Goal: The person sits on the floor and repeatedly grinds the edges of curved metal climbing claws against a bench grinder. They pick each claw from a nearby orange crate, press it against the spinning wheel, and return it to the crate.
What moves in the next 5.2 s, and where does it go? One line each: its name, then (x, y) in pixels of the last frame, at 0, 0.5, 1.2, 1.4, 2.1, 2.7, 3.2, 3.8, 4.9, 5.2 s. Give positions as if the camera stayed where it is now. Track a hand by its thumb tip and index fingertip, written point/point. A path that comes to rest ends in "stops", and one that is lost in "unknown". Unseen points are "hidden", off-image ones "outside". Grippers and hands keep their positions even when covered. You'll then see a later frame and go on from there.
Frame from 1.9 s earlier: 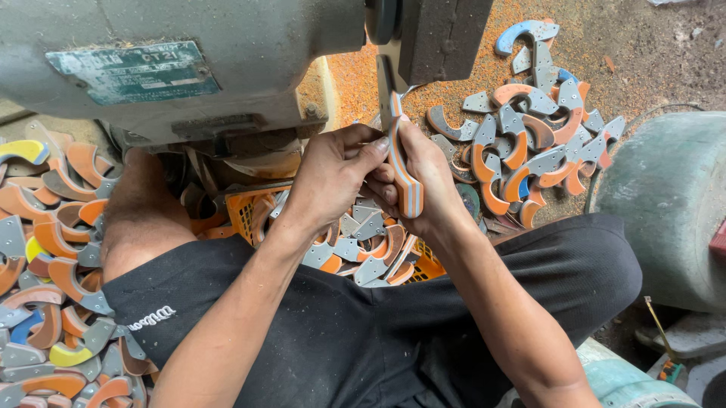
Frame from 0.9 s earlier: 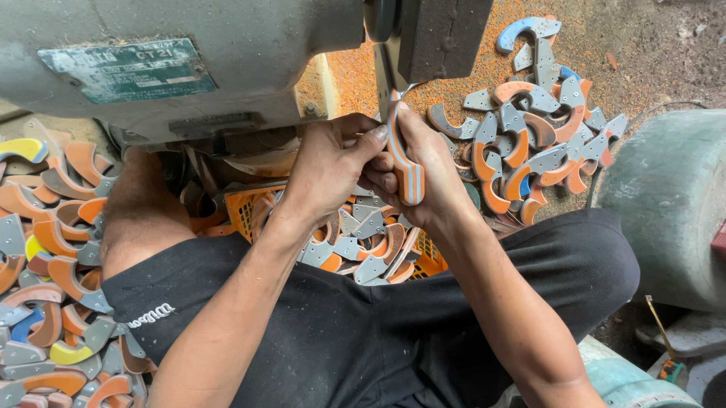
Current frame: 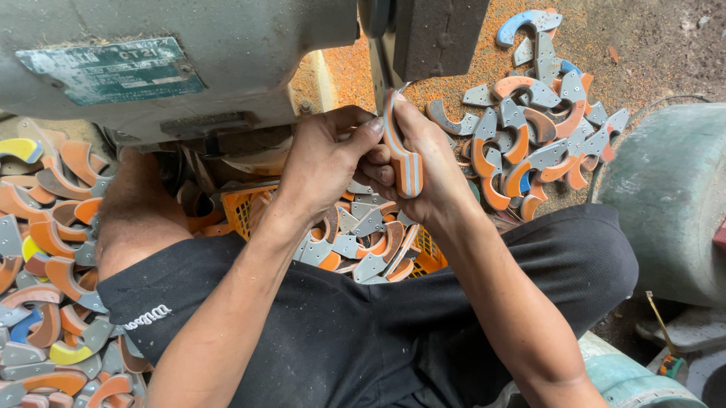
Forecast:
orange and grey curved claw: (392, 133) (393, 129) (394, 127) (395, 127) (397, 124) (395, 123) (395, 122) (386, 130) (392, 124) (392, 98)
left hand: (378, 125)/(384, 137) (378, 121)/(384, 132) (378, 117)/(386, 130) (378, 116)/(385, 130) (381, 112)/(389, 125) (382, 108)/(389, 123) (380, 106)/(388, 120) (398, 163)/(383, 114) (402, 170)/(383, 185) (388, 136)/(381, 160)
right hand: (399, 90)/(380, 138) (401, 87)/(381, 133) (403, 89)/(380, 126) (404, 88)/(381, 125) (402, 90)/(384, 123) (400, 86)/(384, 124) (398, 90)/(384, 122) (371, 178)/(371, 155) (377, 167)/(376, 190) (372, 135)/(373, 163)

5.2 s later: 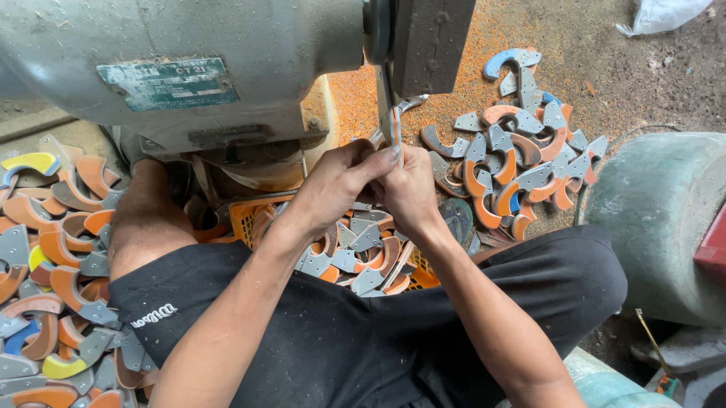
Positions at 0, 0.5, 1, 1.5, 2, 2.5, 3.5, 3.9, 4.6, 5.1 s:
orange and grey curved claw: (392, 122) (391, 119) (391, 120) (339, 209) hidden hidden hidden hidden hidden hidden
orange and grey curved claw: hidden hidden hidden hidden hidden (353, 219) (391, 169) stops
left hand: (389, 153)/(382, 176) (386, 142)/(380, 168) (388, 141)/(382, 169) (354, 183)/(341, 161) (185, 278)/(178, 269) (221, 211)/(222, 203) (381, 192)/(397, 212) stops
right hand: (374, 154)/(375, 179) (370, 145)/(373, 171) (371, 147)/(374, 173) (328, 260)/(337, 232) (371, 227)/(371, 186) (360, 238)/(366, 226) (373, 200)/(379, 224) stops

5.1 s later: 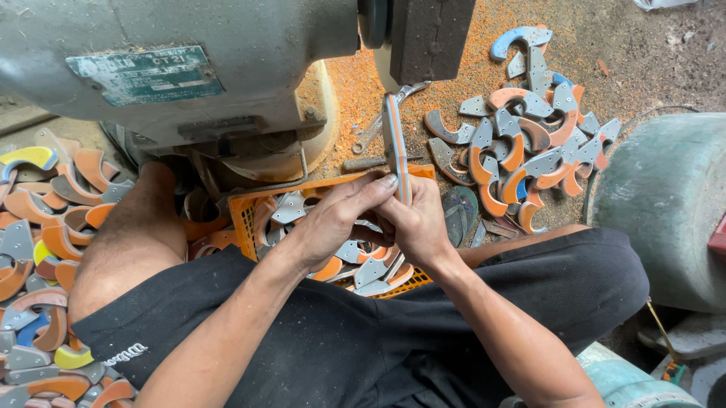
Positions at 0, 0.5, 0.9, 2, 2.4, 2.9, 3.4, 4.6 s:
orange and grey curved claw: (397, 153) (397, 148) (397, 144) (397, 134) (395, 129) (396, 125) (397, 122) (388, 172)
left hand: (384, 180)/(401, 205) (384, 174)/(400, 203) (384, 169)/(397, 204) (380, 151)/(395, 189) (380, 147)/(397, 181) (379, 137)/(399, 173) (381, 129)/(401, 166) (372, 162)/(372, 153)
right hand: (374, 190)/(380, 214) (374, 186)/(382, 210) (376, 184)/(384, 208) (375, 169)/(381, 196) (374, 163)/(381, 188) (374, 156)/(381, 181) (373, 149)/(380, 176) (394, 159)/(381, 175)

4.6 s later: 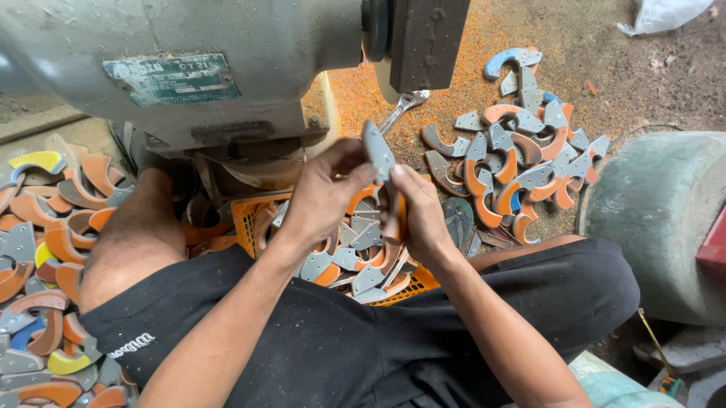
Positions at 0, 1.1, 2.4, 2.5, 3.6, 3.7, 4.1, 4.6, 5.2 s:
orange and grey curved claw: (388, 179) (397, 175) (394, 169) (394, 168) (397, 163) (397, 163) (397, 161) stops
left hand: (373, 169)/(373, 161) (388, 180)/(399, 177) (386, 174)/(396, 174) (385, 173)/(395, 173) (387, 168)/(395, 170) (387, 168)/(396, 170) (388, 164)/(396, 172) (387, 160)/(396, 167) (388, 155)/(393, 163)
right hand: (394, 167)/(381, 182) (406, 156)/(382, 190) (402, 151)/(384, 189) (402, 148)/(386, 192) (401, 144)/(392, 192) (399, 146)/(390, 188) (400, 143)/(390, 185) (402, 138)/(389, 180) (403, 130)/(385, 162)

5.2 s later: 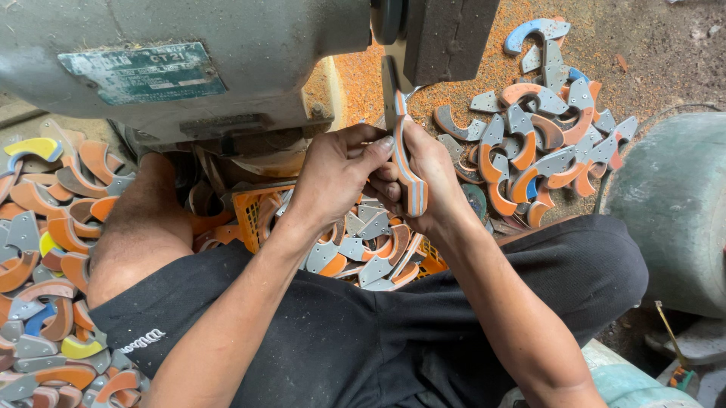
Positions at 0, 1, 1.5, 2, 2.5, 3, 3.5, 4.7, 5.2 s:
orange and grey curved claw: (400, 143) (400, 139) (399, 137) (400, 135) (400, 135) (400, 165) (404, 171) (398, 143) (402, 129)
left hand: (388, 143)/(395, 151) (389, 132)/(395, 148) (388, 132)/(393, 144) (387, 131)/(393, 143) (386, 129)/(393, 142) (388, 172)/(397, 161) (392, 178)/(404, 171) (388, 147)/(399, 142) (390, 131)/(399, 139)
right hand: (406, 114)/(386, 150) (407, 105)/(389, 147) (407, 102)/(383, 137) (408, 100)/(387, 139) (405, 97)/(386, 137) (406, 146)/(389, 190) (412, 151)/(388, 192) (411, 118)/(389, 169) (411, 100)/(385, 142)

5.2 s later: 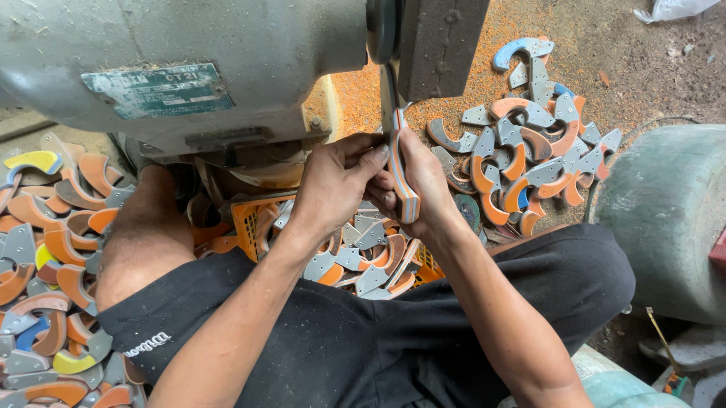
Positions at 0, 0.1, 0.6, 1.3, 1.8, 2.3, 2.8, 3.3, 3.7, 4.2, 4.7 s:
orange and grey curved claw: (396, 147) (395, 148) (394, 146) (392, 145) (393, 144) (393, 141) (397, 139) (397, 134) (394, 147) (393, 163) (396, 157)
left hand: (384, 149)/(393, 156) (382, 148)/(393, 154) (382, 142)/(388, 157) (378, 138)/(387, 148) (378, 136)/(389, 144) (379, 132)/(390, 140) (382, 128)/(390, 136) (378, 130)/(387, 139) (388, 163)/(366, 127) (404, 207)/(394, 197) (404, 201)/(398, 204)
right hand: (404, 120)/(379, 159) (403, 121)/(379, 160) (401, 115)/(381, 158) (399, 111)/(382, 149) (397, 111)/(384, 151) (398, 109)/(385, 149) (397, 106)/(387, 146) (396, 111)/(387, 143) (384, 179)/(383, 172) (379, 203)/(373, 217) (380, 198)/(380, 214)

